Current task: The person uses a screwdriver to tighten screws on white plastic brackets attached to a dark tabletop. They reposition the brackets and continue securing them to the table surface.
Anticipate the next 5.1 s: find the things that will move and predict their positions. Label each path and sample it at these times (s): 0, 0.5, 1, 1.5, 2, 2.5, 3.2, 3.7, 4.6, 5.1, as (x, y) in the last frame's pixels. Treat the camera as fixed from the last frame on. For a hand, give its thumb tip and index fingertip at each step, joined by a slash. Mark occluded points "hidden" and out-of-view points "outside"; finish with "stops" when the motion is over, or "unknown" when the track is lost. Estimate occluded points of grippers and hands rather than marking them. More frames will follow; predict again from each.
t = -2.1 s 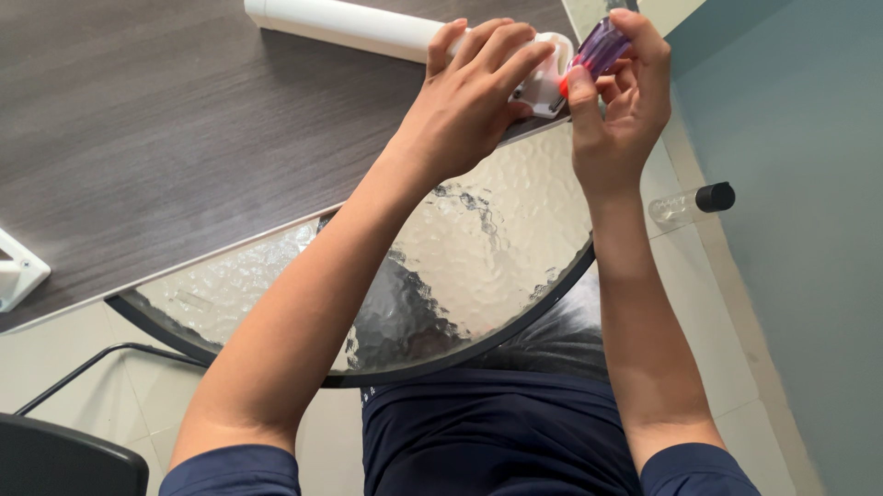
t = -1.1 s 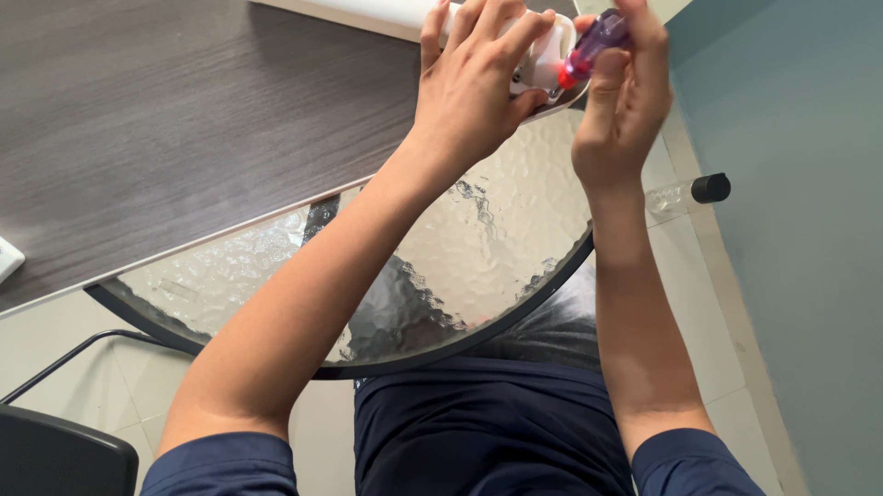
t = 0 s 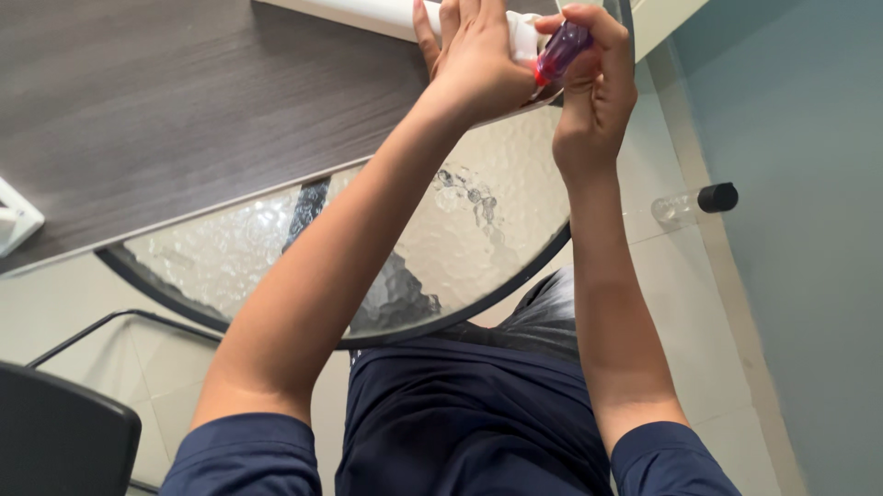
purple and red stubby screwdriver: (559, 52) (579, 48) (574, 41) (671, 41) (640, 58) (591, 78) (546, 94) (513, 105) (504, 128) (558, 128)
white table leg with bracket: (400, 15) (398, 14) (405, 9) (397, 38) (383, 120) (387, 123) (377, 120) (373, 119) (374, 123) (390, 117)
dark wood-grain tabletop: (207, 83) (207, 83) (207, 83) (222, 47) (225, 79) (226, 92) (230, 98) stops
left hand: (558, 78)/outside (533, 87)/outside (523, 101)/(527, 5) (503, 134)/(516, 51) (453, 216)/(493, 147) (461, 212)/(460, 148) (452, 200)/(454, 137) (451, 201)/(451, 140) (456, 209)/(457, 146) (449, 201)/(444, 169)
right hand: (584, 50)/(569, 23) (594, 56)/(595, 1) (583, 52)/outside (715, 42)/outside (679, 45)/outside (632, 69)/(623, 23) (541, 118)/(561, 72) (509, 127)/(535, 85) (494, 154)/(513, 107) (542, 154)/(579, 98)

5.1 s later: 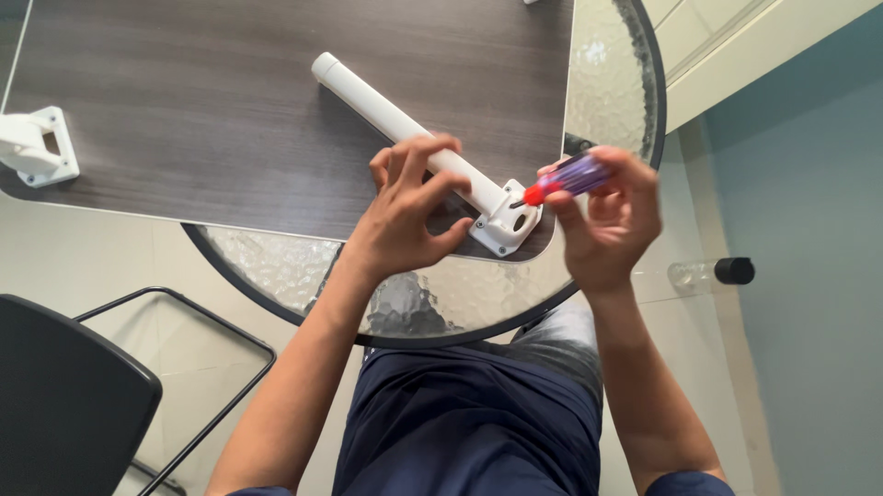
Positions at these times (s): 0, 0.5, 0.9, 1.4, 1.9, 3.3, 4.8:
purple and red stubby screwdriver: (567, 179) (503, 199) (500, 200) (490, 200) (488, 201) (547, 192) outside
left hand: (465, 228)/(466, 200) (471, 229)/(467, 224) (471, 232)/(476, 220) (473, 232)/(480, 221) (476, 227)/(477, 216) (456, 248)/(451, 238) outside
right hand: (551, 199)/(588, 158) (489, 217)/(514, 179) (492, 217)/(505, 183) (476, 212)/(489, 176) (487, 207)/(485, 174) (556, 199)/(597, 152) outside/(190, 487)

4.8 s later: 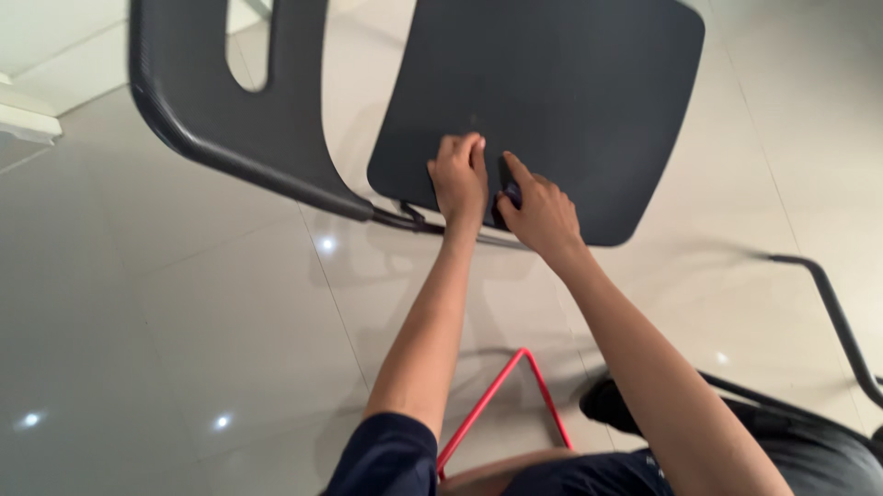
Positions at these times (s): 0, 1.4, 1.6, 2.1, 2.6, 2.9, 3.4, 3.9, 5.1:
purple and red stubby screwdriver: (512, 192) outside outside outside outside outside outside outside outside
white table leg with bracket: outside outside outside outside (882, 169) (882, 166) (878, 163) (871, 157) (840, 158)
left hand: (479, 142)/(478, 142) (835, 211)/outside (852, 292)/outside (868, 281)/outside (870, 274)/outside (870, 268)/outside (868, 277)/outside (874, 284)/outside (831, 280)/outside
right hand: (504, 200)/(512, 154) outside outside outside outside outside outside outside outside

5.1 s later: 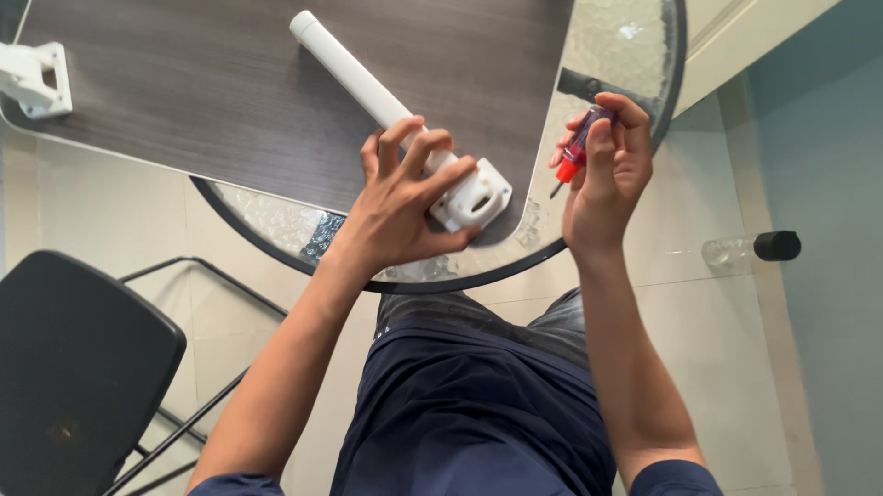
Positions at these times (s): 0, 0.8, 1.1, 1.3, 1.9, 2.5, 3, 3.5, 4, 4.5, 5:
purple and red stubby screwdriver: (581, 143) (485, 153) (476, 154) (471, 164) (464, 161) (469, 162) (467, 161) (471, 166) (470, 165) (468, 166) (476, 159)
white table leg with bracket: (396, 121) (388, 139) (388, 134) (388, 134) (390, 137) stops
dark wood-grain tabletop: (290, 83) (318, 77) stops
left hand: (468, 237)/(473, 171) (441, 205)/(427, 159) (442, 200)/(431, 158) (442, 200)/(432, 161) (435, 197)/(434, 161) (433, 196)/(433, 161) (438, 200)/(434, 161) (439, 204)/(435, 164) (436, 206)/(434, 165) (434, 202)/(434, 161) (441, 205)/(439, 156)
right hand: (604, 124)/(600, 100) (490, 166)/(500, 138) (480, 168)/(491, 142) (462, 186)/(482, 162) (466, 172)/(469, 153) (471, 156)/(474, 150) (477, 169)/(470, 150) (478, 173)/(474, 154) (483, 187)/(470, 152) (483, 188)/(467, 152) (488, 170)/(467, 141)

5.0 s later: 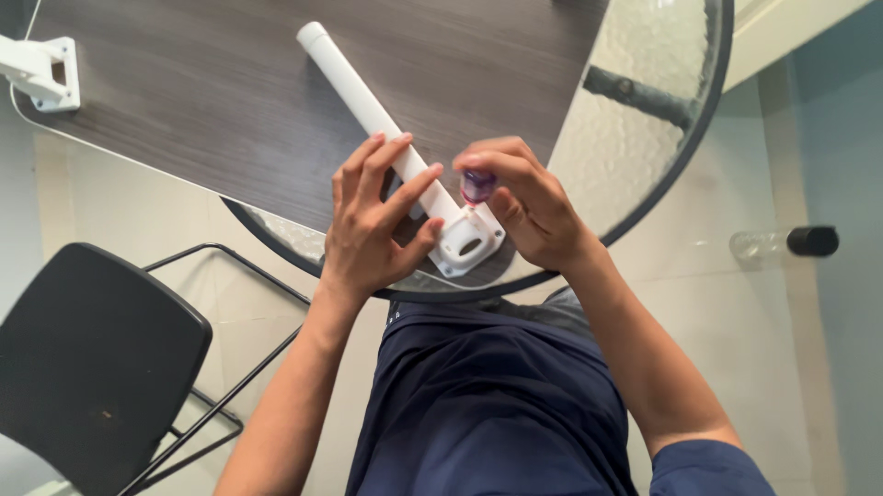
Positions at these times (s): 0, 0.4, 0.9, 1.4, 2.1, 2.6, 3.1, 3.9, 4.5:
purple and red stubby screwdriver: (477, 185) (474, 185) (473, 189) (464, 191) (461, 179) (461, 182) (452, 175) (443, 186) (454, 183)
white table leg with bracket: (397, 149) (395, 144) (389, 141) stops
left hand: (445, 221)/(442, 169) (488, 276)/(462, 197) (480, 256)/(455, 194) (482, 254)/(460, 190) (482, 256)/(457, 185) (481, 258)/(456, 188) (480, 256)/(457, 190) (480, 252)/(459, 199) (475, 255)/(454, 189)
right hand: (491, 196)/(468, 165) (476, 196)/(468, 164) (463, 222)/(461, 169) (462, 206)/(452, 178) (448, 206)/(447, 157) (448, 199)/(439, 164) (448, 204)/(448, 145) (455, 200)/(438, 167) (454, 215)/(450, 175)

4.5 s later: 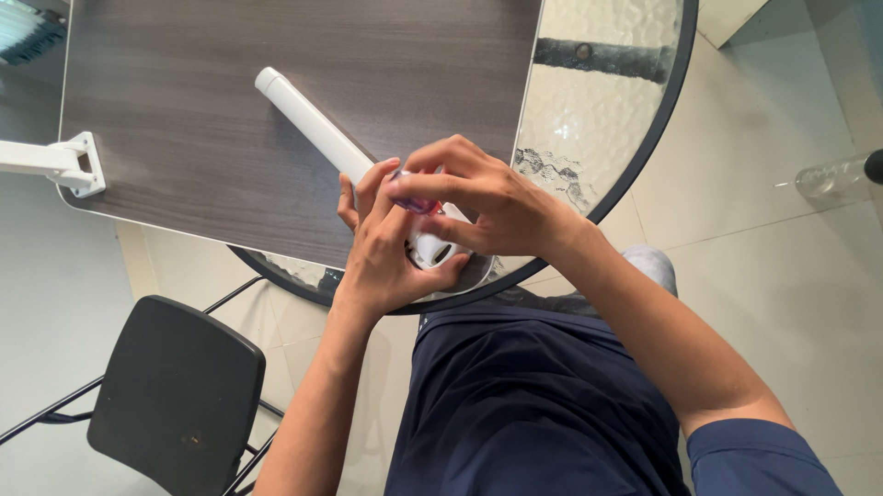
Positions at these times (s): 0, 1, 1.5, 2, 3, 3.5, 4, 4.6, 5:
purple and red stubby screwdriver: (417, 200) (406, 205) (409, 200) (410, 203) (412, 206) (468, 148) (476, 137) (475, 142) (438, 182)
white table leg with bracket: (359, 167) (348, 176) (350, 169) (355, 170) (363, 175) stops
left hand: (465, 262)/(435, 202) (459, 264)/(430, 203) (461, 262)/(431, 202) (463, 268)/(433, 206) (448, 270)/(428, 216) (432, 225)/(424, 226) (444, 221)/(429, 205) (443, 212)/(432, 210) (426, 227)/(434, 222)
right hand: (428, 229)/(405, 194) (418, 239)/(391, 194) (424, 239)/(397, 193) (422, 242)/(395, 191) (414, 231)/(387, 193) (468, 167)/(470, 104) (478, 160)/(484, 88) (475, 162)/(482, 94) (444, 201)/(433, 149)

